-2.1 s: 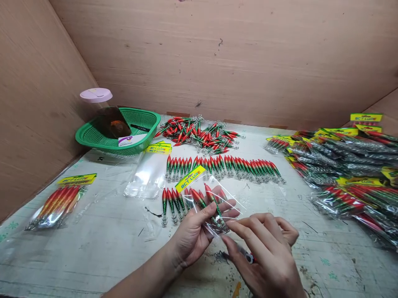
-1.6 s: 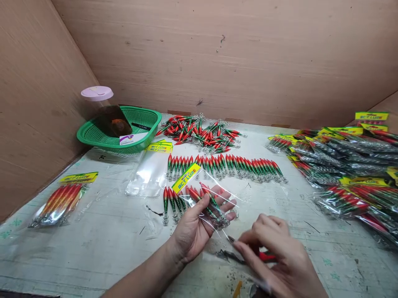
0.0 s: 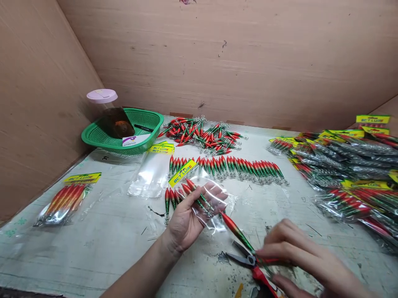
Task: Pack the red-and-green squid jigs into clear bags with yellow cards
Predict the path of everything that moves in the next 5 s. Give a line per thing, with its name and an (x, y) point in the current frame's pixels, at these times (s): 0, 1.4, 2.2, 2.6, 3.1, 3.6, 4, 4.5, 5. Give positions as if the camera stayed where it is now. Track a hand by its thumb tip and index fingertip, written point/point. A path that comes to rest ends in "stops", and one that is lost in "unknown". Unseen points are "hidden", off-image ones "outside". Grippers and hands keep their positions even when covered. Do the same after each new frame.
clear bag with yellow card: (200, 195) (194, 196) (204, 200) (204, 201) (206, 201) (205, 203) (197, 196) (194, 196) (201, 198)
red-and-green squid jig: (192, 199) hidden (196, 203) (196, 204) (198, 206) (197, 207) (189, 200) hidden hidden
red-and-green squid jig: (198, 195) hidden (201, 200) (201, 201) (204, 203) (203, 205) (194, 197) hidden hidden
red-and-green squid jig: (238, 233) (196, 190) (207, 196) (206, 196) (209, 198) (208, 200) (199, 194) hidden hidden
red-and-green squid jig: hidden (249, 205) (228, 208) (222, 201) (217, 195) (214, 196) (204, 188) (199, 186) (207, 189)
red-and-green squid jig: hidden hidden hidden hidden hidden hidden hidden (223, 205) (235, 220)
left hand: (202, 187)/(213, 186) (198, 185)/(205, 179) (209, 194)/(217, 190) (209, 195)/(217, 190) (213, 198)/(223, 193) (210, 196)/(221, 190) (201, 189)/(206, 178) (194, 184)/(203, 178) (203, 190)/(210, 183)
right hand: (266, 264)/(256, 258) (252, 226)/(255, 228) (250, 235)/(240, 233) (253, 228)/(243, 226) (248, 222)/(239, 219) (244, 220)/(242, 216) (251, 211)/(251, 209) (237, 226)/(232, 227) (251, 253)/(242, 247)

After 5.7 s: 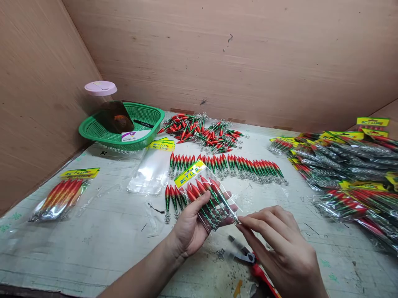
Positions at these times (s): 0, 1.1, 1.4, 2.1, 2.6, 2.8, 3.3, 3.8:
clear bag with yellow card: (206, 198) (206, 199) (208, 202) (211, 205) (237, 214) (256, 206) (255, 201) (260, 204)
red-and-green squid jig: (198, 204) (198, 210) (199, 210) (202, 214) (225, 209) (247, 203) (250, 203) (252, 202)
red-and-green squid jig: (203, 201) (203, 206) (204, 207) (207, 211) (230, 208) (252, 203) (254, 203) (257, 203)
red-and-green squid jig: (208, 197) (207, 202) (208, 204) (212, 207) (235, 207) (256, 203) (258, 203) (261, 203)
red-and-green squid jig: (212, 193) (211, 197) (213, 198) (216, 202) (240, 206) (261, 203) (263, 203) (265, 204)
red-and-green squid jig: (222, 198) (221, 199) (221, 198) (222, 199) (246, 204) (266, 204) (265, 204) (270, 205)
left hand: (210, 191)/(219, 187) (217, 200)/(220, 194) (219, 202)/(220, 197) (225, 208)/(221, 205) (253, 211)/(244, 199) (266, 209)/(251, 183) (254, 231)/(268, 206) (259, 232)/(260, 241)
right hand: (247, 228)/(240, 225) (243, 226)/(238, 222) (243, 230)/(237, 224) (245, 235)/(241, 230) (274, 239)/(271, 241) (283, 229)/(281, 238) (277, 225)/(274, 234) (265, 237)/(267, 243)

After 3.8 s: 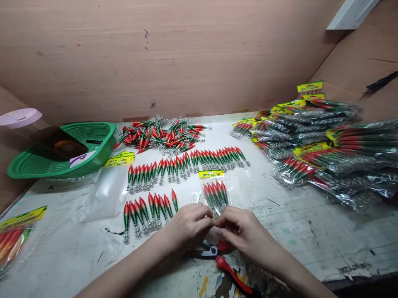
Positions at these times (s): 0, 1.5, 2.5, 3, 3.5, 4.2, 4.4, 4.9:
red-handled pliers: (216, 253) (216, 253) (216, 253) (216, 253) (216, 252) (285, 206) stops
red-and-green squid jig: (220, 194) hidden hidden (217, 200) (217, 202) (217, 202) (217, 202) hidden
red-and-green squid jig: (225, 194) (221, 197) (221, 199) (221, 201) (222, 203) (222, 203) (222, 203) hidden
red-and-green squid jig: (175, 200) (175, 200) (175, 200) (193, 199) (190, 200) (184, 201) stops
left hand: (213, 225)/(218, 232) (207, 226)/(221, 200) (211, 218)/(225, 200) (201, 229)/(203, 230) (184, 214)/(193, 209) (198, 233)/(203, 232) (202, 237)/(204, 238) (221, 228)/(229, 209)
right hand: (221, 228)/(220, 234) (222, 220)/(217, 222) (221, 217)/(217, 214) (227, 232)/(224, 234) (230, 280)/(230, 254) (277, 217)/(281, 210) (241, 242)/(229, 238) (230, 229)/(228, 230)

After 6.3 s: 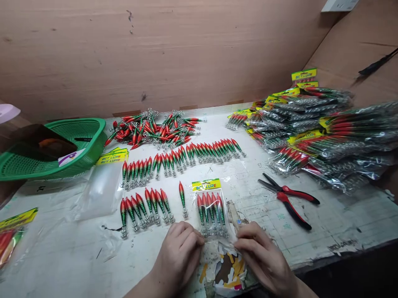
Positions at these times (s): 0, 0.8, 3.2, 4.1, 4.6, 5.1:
clear bag with yellow card: (210, 210) (211, 213) (308, 152) hidden hidden hidden
clear bag with yellow card: hidden (102, 180) (102, 180) (71, 169) (153, 178) (160, 188)
left hand: (195, 242)/(203, 249) (198, 230)/(201, 239) unknown
right hand: (247, 251)/(236, 250) (233, 230)/(230, 237) (287, 167)/(282, 156) (186, 214)/(179, 215) unknown

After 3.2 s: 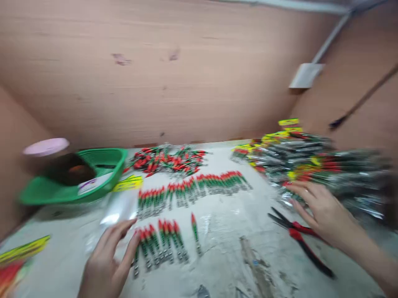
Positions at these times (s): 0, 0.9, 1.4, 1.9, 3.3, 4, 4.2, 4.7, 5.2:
clear bag with yellow card: (120, 207) (96, 197) (170, 208) (177, 219) (180, 228) (182, 235) (157, 239) (156, 235) (166, 238)
red-and-green squid jig: (195, 228) (189, 229) hidden hidden (180, 232) (181, 240) (155, 236) (145, 231) (158, 236)
red-and-green squid jig: (178, 237) (178, 237) hidden hidden hidden hidden hidden (182, 235) (185, 266)
right hand: (289, 200)/(283, 190) (200, 249)/(192, 250) unknown

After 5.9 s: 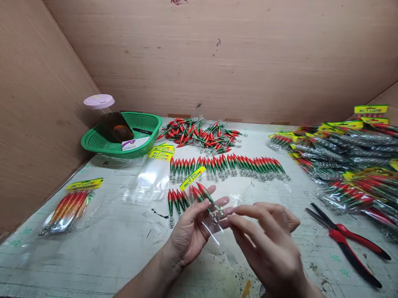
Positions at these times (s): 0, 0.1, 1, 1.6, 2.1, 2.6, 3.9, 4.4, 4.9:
clear bag with yellow card: (206, 207) (199, 201) (197, 202) (204, 204) (181, 194) (194, 198) (183, 193) (198, 199) (203, 198)
red-and-green squid jig: (201, 201) (192, 198) (190, 199) (196, 201) (172, 190) (184, 196) (176, 193) (190, 198) (193, 201)
red-and-green squid jig: (208, 198) (198, 195) (195, 198) (202, 200) (178, 188) (190, 194) (181, 189) (195, 197) (199, 199)
red-and-green squid jig: hidden hidden hidden (207, 197) (183, 184) (195, 190) (186, 186) (200, 193) (205, 196)
red-and-green squid jig: hidden hidden hidden hidden hidden hidden (190, 182) (205, 190) (209, 192)
red-and-green squid jig: hidden hidden hidden hidden hidden hidden (231, 200) (217, 203) (216, 197)
left hand: (208, 198)/(214, 189) (195, 189)/(206, 183) (198, 189)/(203, 187) (206, 197)/(213, 194) (182, 184)/(186, 178) (196, 190)/(201, 185) (187, 185)/(191, 178) (202, 195)/(209, 190) (207, 199)/(215, 196)
right hand: (246, 221)/(238, 219) (256, 211)/(254, 206) unknown

